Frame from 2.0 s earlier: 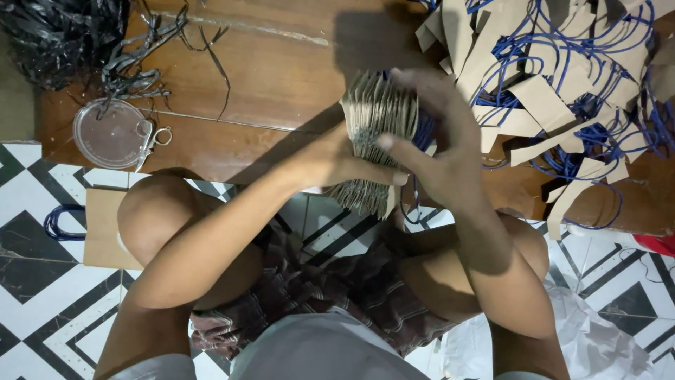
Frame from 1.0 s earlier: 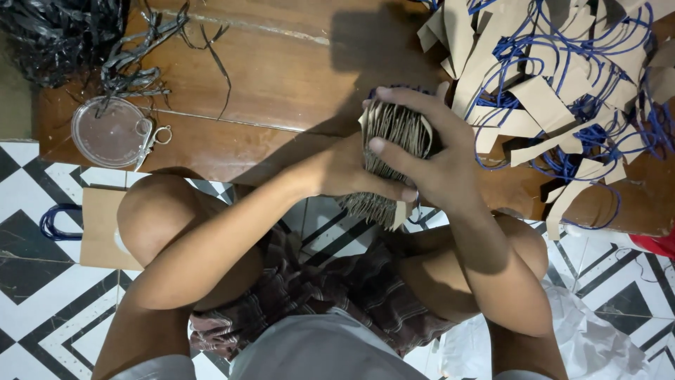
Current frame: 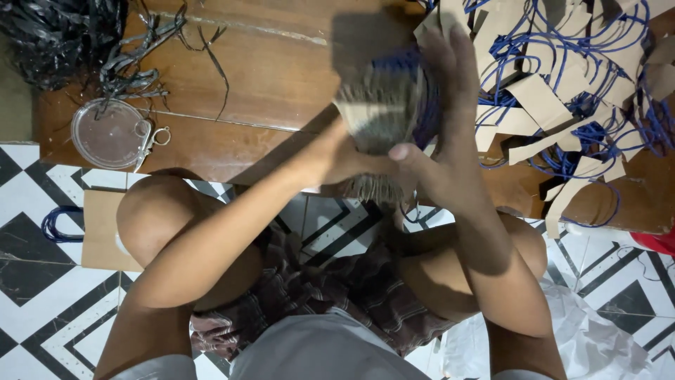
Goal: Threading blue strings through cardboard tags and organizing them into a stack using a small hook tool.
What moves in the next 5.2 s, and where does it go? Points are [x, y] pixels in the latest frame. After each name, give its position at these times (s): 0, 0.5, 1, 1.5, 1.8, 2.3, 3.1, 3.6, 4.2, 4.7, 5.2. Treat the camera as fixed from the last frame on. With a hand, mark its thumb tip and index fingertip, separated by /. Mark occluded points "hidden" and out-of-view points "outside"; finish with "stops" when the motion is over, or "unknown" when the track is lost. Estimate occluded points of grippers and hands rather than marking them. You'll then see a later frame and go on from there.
stack of cardboard tags with blue strings: [382, 129] [328, 89] [333, 90] [373, 132] [373, 146] [367, 139] [374, 160] [372, 138] [388, 151] [390, 157] [393, 160]
left hand: [383, 132]/[402, 104] [362, 123]/[370, 61] [359, 114]/[373, 64] [390, 175]/[405, 131] [385, 188]/[405, 154] [378, 171]/[399, 151] [377, 193]/[385, 178] [390, 176]/[406, 109] [396, 195]/[412, 140] [402, 198]/[413, 157] [402, 211]/[415, 173]
right hand: [387, 150]/[456, 37] [375, 145]/[391, 105] [378, 152]/[387, 116] [401, 142]/[418, 87] [409, 147]/[419, 105] [456, 128]/[454, 140] [424, 140]/[425, 148] [405, 136]/[426, 67] [379, 159]/[410, 70] [387, 142]/[392, 99] [371, 149]/[380, 110]

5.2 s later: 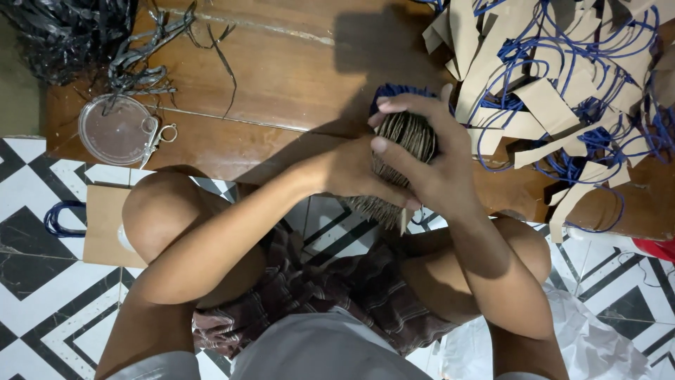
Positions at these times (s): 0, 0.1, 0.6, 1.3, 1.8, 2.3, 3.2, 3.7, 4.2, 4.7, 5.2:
stack of cardboard tags with blue strings: [399, 158] [398, 162] [400, 157] [313, 85] [331, 85] [352, 83] [398, 134] [441, 137] [362, 127] [396, 117] [378, 84]
bent cardboard tag with blue string: [411, 166] [411, 166] [411, 166] [411, 166] [411, 166] [411, 166] [411, 166] [411, 166] [411, 166] [420, 148] [507, 186]
left hand: [407, 210]/[420, 172] [404, 208]/[413, 187] [403, 197]/[417, 169] [323, 59]/[341, 42] [348, 71]/[352, 43] [390, 114]/[387, 68] [407, 179]/[417, 128] [420, 170]/[434, 127] [399, 132]/[404, 105] [430, 127]/[450, 80] [426, 110]/[428, 33]
right hand: [378, 147]/[388, 108] [382, 141]/[389, 110] [384, 139]/[390, 94] [396, 162]/[376, 108] [352, 177]/[393, 89] [387, 153]/[416, 96] [392, 134]/[403, 89] [424, 136]/[455, 84] [498, 74]/[493, 64] [427, 146]/[429, 127] [521, 101]/[534, 85]

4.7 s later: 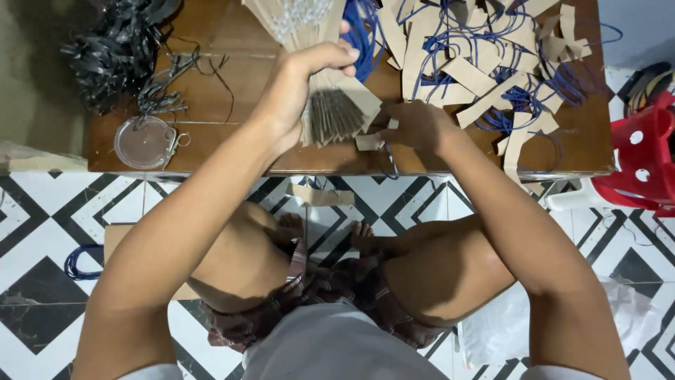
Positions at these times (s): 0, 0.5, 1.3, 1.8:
stack of cardboard tags with blue strings: [322, 61] [309, 50] [310, 34] [300, 33]
bent cardboard tag with blue string: [378, 137] [429, 117] stops
long cardboard tag with blue string: [419, 55] [419, 55] [368, 32] [360, 41]
left hand: [342, 55]/[356, 34] [342, 53]/[338, 15] [350, 65]/[346, 28] [332, 71]/[337, 31]
right hand: [385, 138]/[384, 126] [426, 60]/[427, 43] [418, 61]/[405, 69] [418, 56]/[418, 47]

